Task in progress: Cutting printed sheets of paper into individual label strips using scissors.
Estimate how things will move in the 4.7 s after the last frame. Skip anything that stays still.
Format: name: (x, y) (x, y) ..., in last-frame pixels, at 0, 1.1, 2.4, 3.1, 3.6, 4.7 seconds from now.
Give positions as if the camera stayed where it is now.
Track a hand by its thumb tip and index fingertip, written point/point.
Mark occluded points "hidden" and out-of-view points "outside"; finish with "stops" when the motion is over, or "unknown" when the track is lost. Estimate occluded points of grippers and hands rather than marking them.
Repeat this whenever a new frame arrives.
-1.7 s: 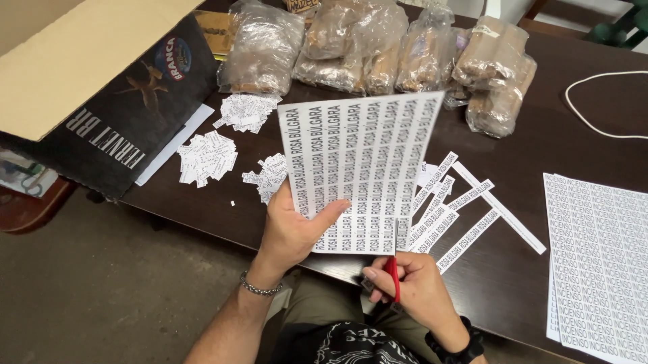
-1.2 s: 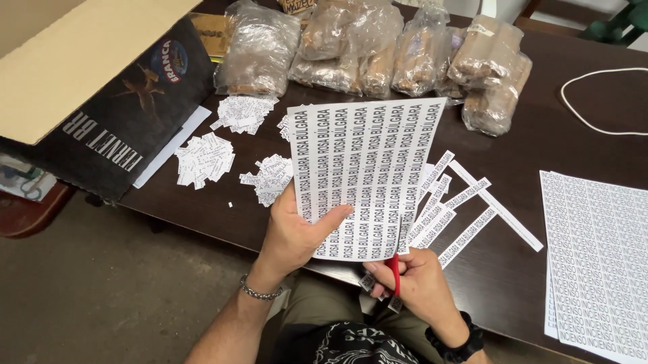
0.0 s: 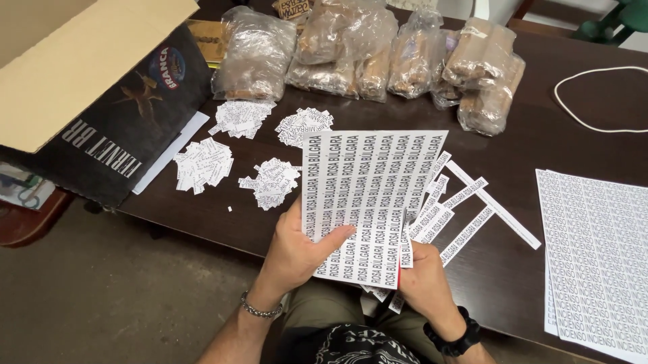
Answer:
printed ROSA BULGARA label sheet: (367, 204) (362, 225) (353, 255) (350, 264) (352, 258) (319, 167)
red-handled scissors: (401, 253) (399, 256) (401, 252) (399, 252) (402, 235) (416, 241)
left hand: (350, 231)/(337, 195) (348, 248)/(338, 209) (350, 224)/(353, 224) (348, 233)/(342, 248) (360, 228)/(350, 244) (318, 196)/(303, 170)
right hand: (371, 258)/(364, 248) (371, 250)/(369, 247) (366, 259)/(364, 240) (369, 252)/(365, 233) (364, 232)/(368, 229) (385, 247)/(382, 235)

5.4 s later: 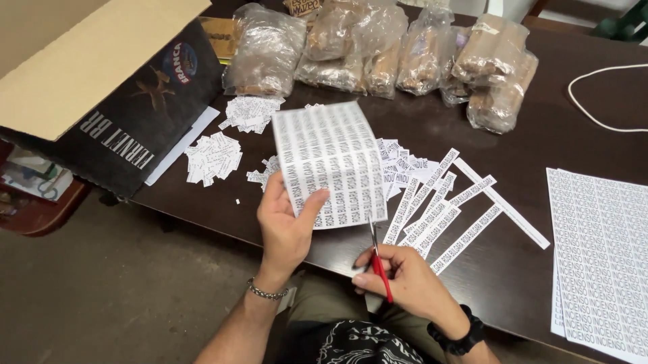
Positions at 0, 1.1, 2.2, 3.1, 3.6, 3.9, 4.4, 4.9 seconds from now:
printed ROSA BULGARA label sheet: (331, 165) (332, 160) (343, 164) (352, 174) (347, 186) (351, 172) (357, 183) (357, 191)
red-handled scissors: (378, 262) (382, 261) (384, 256) (385, 260) (388, 256) stops
left hand: (325, 193)/(307, 168) (328, 204)/(304, 177) (333, 209)/(314, 182) (338, 219)/(319, 187) (337, 204)/(334, 177) (341, 204)/(331, 175) (346, 204)/(330, 193) (345, 209)/(332, 191)
right hand: (354, 279)/(355, 270) (355, 270)/(358, 264) (356, 263)/(360, 268) (357, 259)/(363, 270) (363, 260)/(368, 268) (363, 264)/(366, 272) (363, 259)/(355, 246) (366, 264)/(358, 252)

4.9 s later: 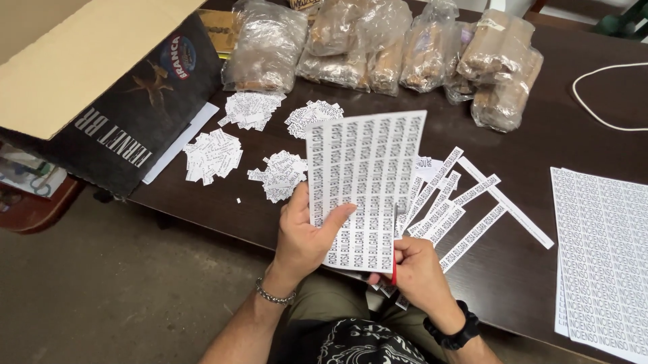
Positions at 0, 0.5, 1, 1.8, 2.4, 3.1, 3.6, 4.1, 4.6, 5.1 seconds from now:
printed ROSA BULGARA label sheet: (362, 190) (361, 200) (363, 213) (362, 227) (361, 241) (358, 254) (356, 259) (354, 221) (334, 178) (356, 147)
red-handled scissors: (394, 255) (395, 254) (397, 253) (398, 252) (399, 251) (398, 252) (401, 242) (418, 226) (415, 241) (388, 262)
left hand: (350, 209)/(336, 190) (350, 216)/(340, 196) (353, 228)/(343, 205) (357, 212)/(348, 193) (358, 221)/(348, 201) (358, 231)/(348, 212) (358, 236)/(352, 215) (357, 214)/(340, 194) (334, 193)/(313, 164) (354, 201)/(335, 175)
right hand: (370, 263)/(362, 252) (364, 259)/(361, 253) (367, 253)/(363, 237) (365, 256)/(361, 239) (365, 253)/(360, 234) (368, 245)/(363, 227) (368, 239)/(366, 223) (377, 232)/(388, 216) (388, 253)/(381, 241) (362, 275)/(362, 266)

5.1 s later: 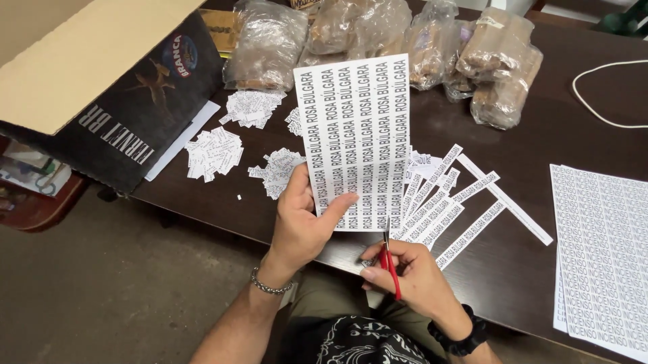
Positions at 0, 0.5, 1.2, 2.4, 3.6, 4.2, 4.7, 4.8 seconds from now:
printed ROSA BULGARA label sheet: (355, 144) (351, 144) (351, 144) (362, 156) (368, 195) (361, 206) (364, 211) (364, 211)
left hand: (353, 198)/(334, 172) (351, 196)/(334, 171) (352, 195)/(335, 170) (358, 201)/(345, 169) (364, 226)/(356, 199) (345, 213)/(343, 194) (359, 204)/(348, 190) (359, 203)/(348, 189)
right hand: (361, 272)/(362, 263) (362, 268)/(362, 263) (362, 264)/(363, 263) (361, 255)/(367, 266) (366, 257)/(363, 244) (362, 264)/(362, 255) (362, 257)/(359, 237) (362, 257)/(358, 240)

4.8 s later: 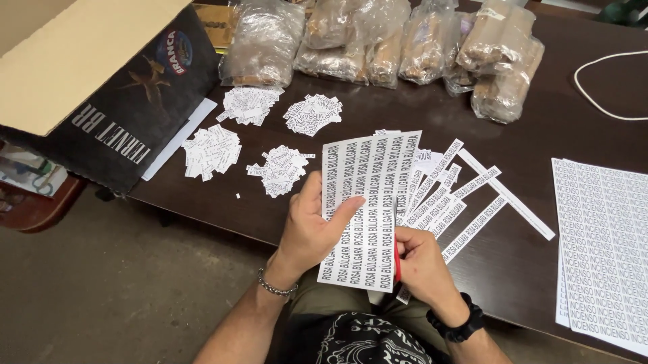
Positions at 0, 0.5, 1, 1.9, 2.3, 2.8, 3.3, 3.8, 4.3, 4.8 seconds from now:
printed ROSA BULGARA label sheet: (364, 209) (364, 221) (362, 237) (360, 254) (358, 238) (358, 251) (383, 210) (329, 147) (345, 155) (351, 163)
red-handled scissors: (397, 252) (398, 250) (397, 250) (397, 247) (395, 247) (397, 227) (445, 213) (390, 251) stops
left hand: (360, 201)/(348, 186) (362, 211)/(354, 191) (361, 223)/(354, 203) (366, 207)/(350, 228) (364, 207)/(355, 223) (365, 211)/(360, 224) (396, 220)/(384, 213) (343, 176)/(346, 165) (358, 191)/(361, 183) (361, 189)/(353, 162)
right hand: (363, 256)/(359, 238) (364, 250)/(359, 235) (364, 249)/(360, 231) (362, 251)/(362, 248) (366, 245)/(357, 237) (367, 238)/(362, 226) (402, 207)/(417, 192) (366, 273)/(363, 250) (359, 265)/(360, 258) (357, 261)/(361, 266)

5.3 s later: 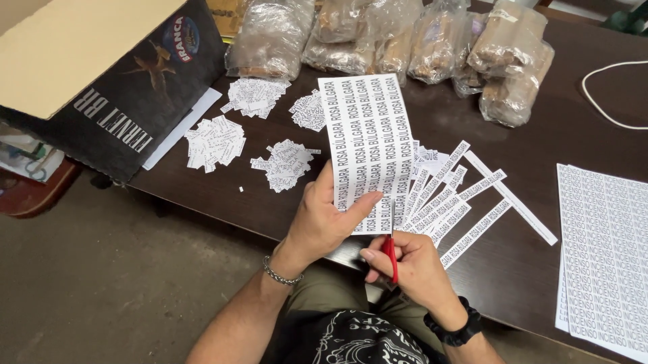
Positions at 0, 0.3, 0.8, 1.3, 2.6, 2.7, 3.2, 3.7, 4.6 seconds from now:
printed ROSA BULGARA label sheet: (368, 152) (376, 162) (378, 178) (385, 174) (386, 200) (385, 204) (381, 209) (377, 235) (374, 231)
left hand: (375, 197)/(363, 164) (379, 206)/(368, 174) (383, 215)/(374, 178) (375, 206)/(363, 183) (379, 209)/(371, 180) (378, 212)/(371, 182) (381, 220)/(378, 188) (388, 201)/(386, 212) (387, 215)/(376, 222)
right hand: (362, 251)/(367, 262) (365, 252)/(366, 257) (371, 254)/(369, 254) (370, 255)/(367, 245) (375, 244)/(371, 244) (375, 245)/(374, 251) (369, 246)/(366, 231) (369, 249)/(369, 245) (374, 241)/(371, 248)

